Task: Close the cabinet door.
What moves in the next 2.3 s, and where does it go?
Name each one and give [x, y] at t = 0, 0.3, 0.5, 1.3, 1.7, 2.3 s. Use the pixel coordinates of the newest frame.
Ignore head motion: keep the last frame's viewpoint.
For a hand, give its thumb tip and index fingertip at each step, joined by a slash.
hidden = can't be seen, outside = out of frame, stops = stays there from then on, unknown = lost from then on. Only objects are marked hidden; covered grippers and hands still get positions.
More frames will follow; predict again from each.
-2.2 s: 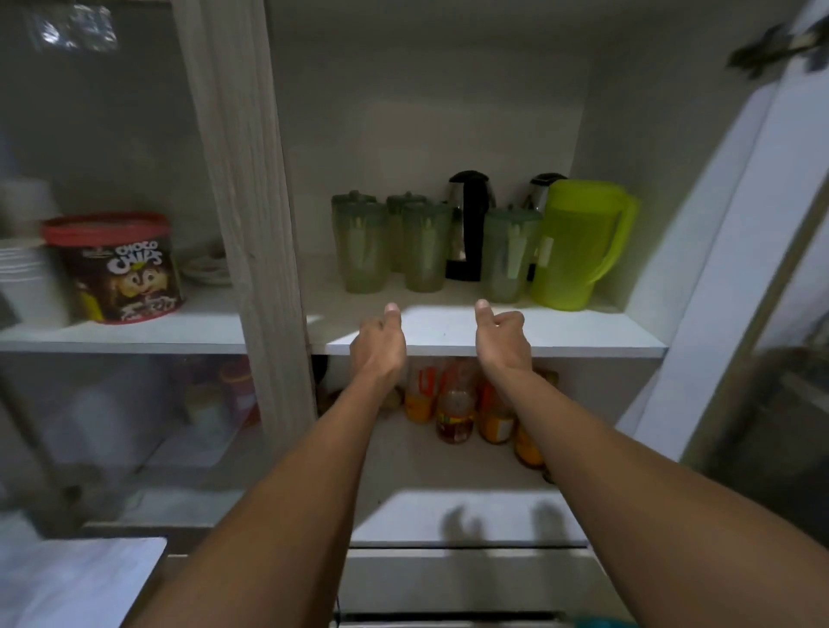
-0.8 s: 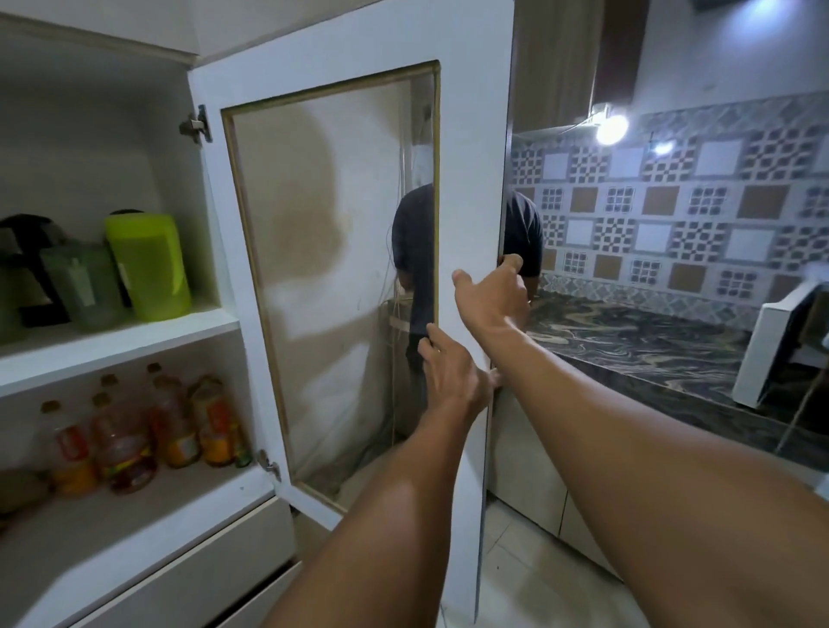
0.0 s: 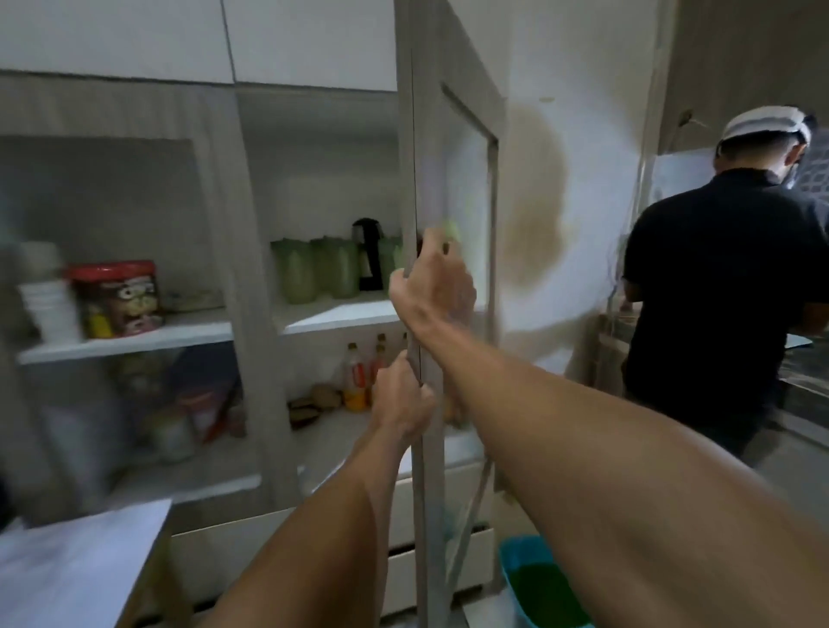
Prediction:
wood-framed glass cabinet door: [460, 324] [426, 307] [415, 305] [400, 275] stops
left hand: [428, 382]/[421, 375] [345, 357]/[340, 350] [323, 350]/[312, 346] [286, 318]/[271, 315] [280, 311]/[269, 315] [281, 312]/[271, 316]
right hand: [405, 270]/[420, 247] [311, 275]/[313, 228] [287, 282]/[291, 251] [261, 272]/[253, 219] [282, 272]/[269, 218] [283, 272]/[267, 219]

